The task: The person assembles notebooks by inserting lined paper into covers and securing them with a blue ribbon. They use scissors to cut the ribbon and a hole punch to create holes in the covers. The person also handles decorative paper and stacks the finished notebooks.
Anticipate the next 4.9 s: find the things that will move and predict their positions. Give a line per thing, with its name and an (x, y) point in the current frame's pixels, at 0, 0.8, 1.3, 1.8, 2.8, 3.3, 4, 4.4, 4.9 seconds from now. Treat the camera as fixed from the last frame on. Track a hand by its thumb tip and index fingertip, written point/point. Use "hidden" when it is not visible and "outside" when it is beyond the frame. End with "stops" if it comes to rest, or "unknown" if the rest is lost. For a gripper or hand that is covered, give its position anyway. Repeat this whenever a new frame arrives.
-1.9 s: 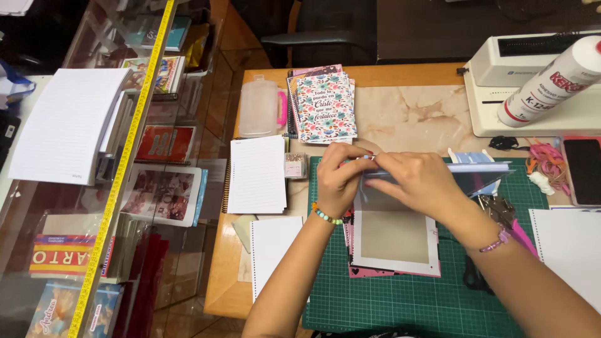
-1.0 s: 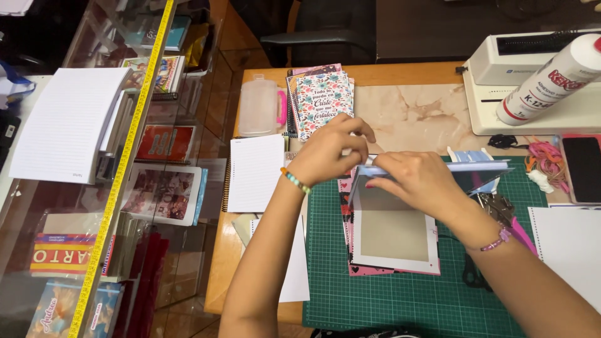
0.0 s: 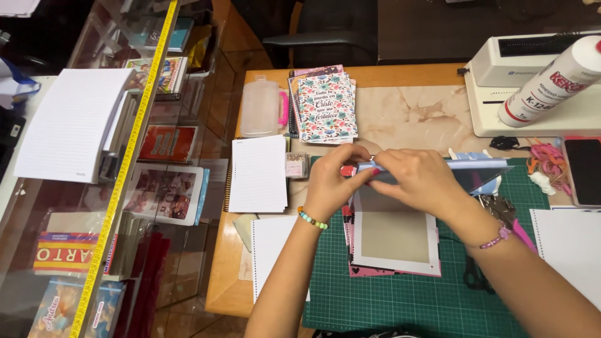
left hand: (376, 173)/(371, 157) (367, 183)/(354, 164) (373, 181)/(362, 169) (370, 180)/(361, 168) (368, 185)/(362, 167) (369, 181)/(363, 167) (370, 180)/(362, 168) (368, 181)/(362, 168) (359, 176)/(373, 168)

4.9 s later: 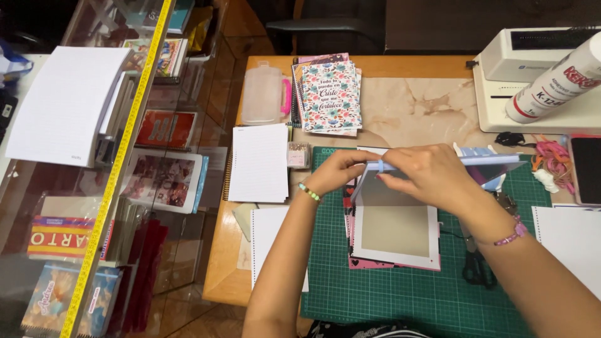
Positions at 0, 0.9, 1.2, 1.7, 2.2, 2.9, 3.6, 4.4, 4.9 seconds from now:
pink and blue notebook: (439, 178) (430, 181) (437, 182) (425, 176) (421, 178) (425, 200) (418, 200) (412, 205) (410, 207)
blue ribbon strand: (379, 166) (403, 163) (393, 167) (407, 147) (409, 154) (415, 183) (411, 191) hidden hidden
left hand: (366, 170)/(380, 162) (360, 192)/(364, 191) (360, 192)/(361, 187) (329, 160)/(329, 153) (335, 149)/(339, 140) (347, 176)/(349, 171) (323, 193)/(329, 192) (332, 188)/(337, 195) (338, 177)/(339, 186)
right hand: (383, 177)/(392, 167) (405, 173)/(414, 165) (427, 166)/(430, 158) (501, 148)/(505, 132) (493, 175)/(491, 164) (493, 203)/(490, 195) (491, 206)/(491, 196) (489, 202)/(493, 190) (473, 182)/(473, 180)

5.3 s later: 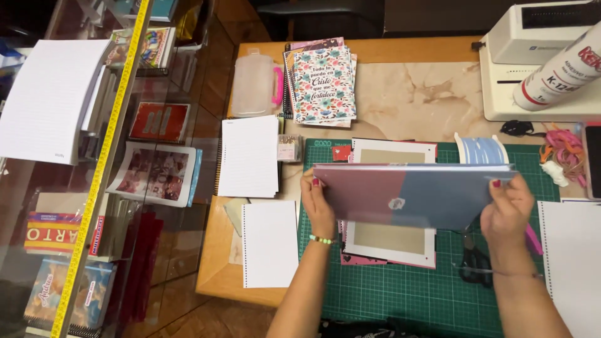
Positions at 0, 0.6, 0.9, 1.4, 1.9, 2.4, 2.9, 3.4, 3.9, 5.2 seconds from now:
pink and blue notebook: (408, 194) (411, 183) (411, 183) (411, 183) (412, 181) (405, 194) (392, 220) (385, 223) stops
left hand: (314, 182)/(322, 187) (321, 187)/(329, 184) (322, 188)/(330, 184) (327, 188)/(332, 180) (326, 184)/(333, 185) (329, 174)/(331, 178) (330, 190)/(330, 190) (319, 179)/(319, 182) (320, 181)/(318, 183) (340, 175)/(332, 172)
right hand: (492, 180)/(496, 170) (490, 191)/(488, 182) (491, 188)/(488, 178) (491, 188)/(495, 174) (494, 186)/(494, 179) (490, 160)/(492, 162) (446, 185)/(451, 193) (440, 190)/(442, 193) stops

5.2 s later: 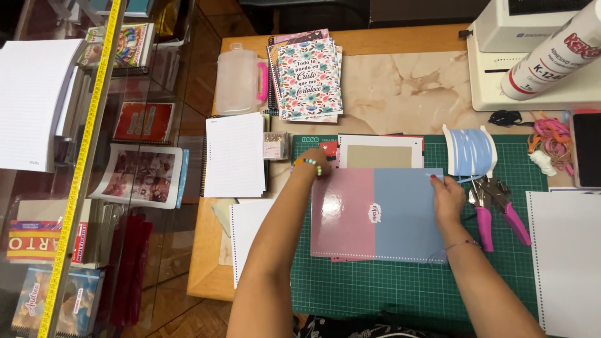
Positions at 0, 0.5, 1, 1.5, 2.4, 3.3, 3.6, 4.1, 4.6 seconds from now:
blue ribbon strand: (464, 180) (464, 180) (463, 180) (463, 180) (315, 182) (325, 176) stops
left hand: (329, 170)/(321, 167) (324, 162)/(321, 161) (320, 166)/(319, 165) (330, 171)/(324, 166) (336, 168)/(335, 171) (345, 166)/(345, 170) (345, 165)/(344, 169) (345, 164)/(345, 168) (345, 161)/(344, 164)

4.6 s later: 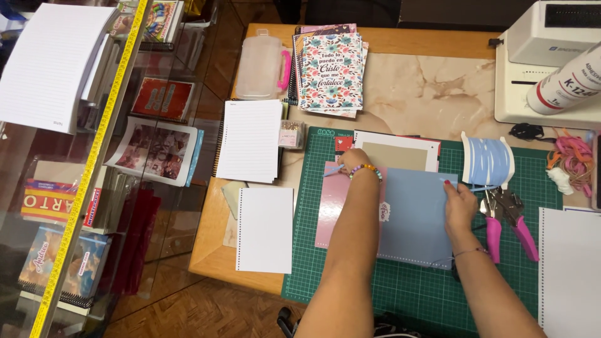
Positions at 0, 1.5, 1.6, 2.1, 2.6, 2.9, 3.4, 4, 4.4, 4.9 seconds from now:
blue ribbon strand: (333, 171) (328, 174) (326, 173) (323, 162) (329, 173) (340, 165) (335, 167) (328, 169) (319, 177) (475, 190)
left hand: (357, 158)/(356, 161) (350, 155)/(350, 159) (349, 156)/(349, 160) (348, 146)/(343, 148) (352, 162)/(348, 166) (356, 167)/(359, 158) (356, 163)/(360, 164) (350, 157)/(350, 160) (342, 158)/(343, 162) (339, 165)/(330, 162)
right hand: (446, 185)/(447, 187) (446, 183)/(448, 188) (445, 184)/(448, 188) (441, 186)/(442, 190) (443, 191)/(445, 196) (452, 183)/(459, 199) (449, 178)/(457, 198) (447, 180)/(455, 197) (442, 185)/(444, 192) (441, 186)/(441, 190)

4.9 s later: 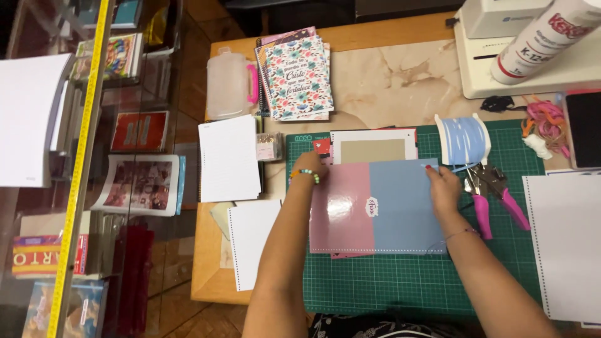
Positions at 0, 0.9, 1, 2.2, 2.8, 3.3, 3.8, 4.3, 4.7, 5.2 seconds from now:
pink and blue notebook: (374, 207) (373, 207) (373, 208) (368, 220) stops
blue ribbon strand: (460, 169) (458, 170) (459, 170) (354, 162) (364, 176) (368, 187) (382, 162) (380, 177) (369, 161) (374, 148)
black-handled scissors: (457, 246) (457, 246) (457, 246) (457, 246) (457, 246) (449, 217) (461, 232) (403, 195) (375, 184) (378, 184)
left hand: (325, 167)/(316, 165) (301, 171)/(299, 173) (301, 170)/(298, 172) (341, 117)/(346, 119) (372, 148)/(379, 147) (379, 156)/(385, 157) (378, 158)/(383, 158) (382, 161)/(385, 161) (361, 144)/(363, 144) (368, 142)/(371, 142)
right hand: (428, 170)/(430, 174) (426, 170)/(428, 175) (428, 171)/(429, 175) (403, 167)/(413, 165) (404, 189)/(412, 172) (449, 228)/(452, 214) (439, 215)/(436, 195) (402, 193)/(403, 183) (389, 200)/(388, 187) (381, 209)/(376, 207)

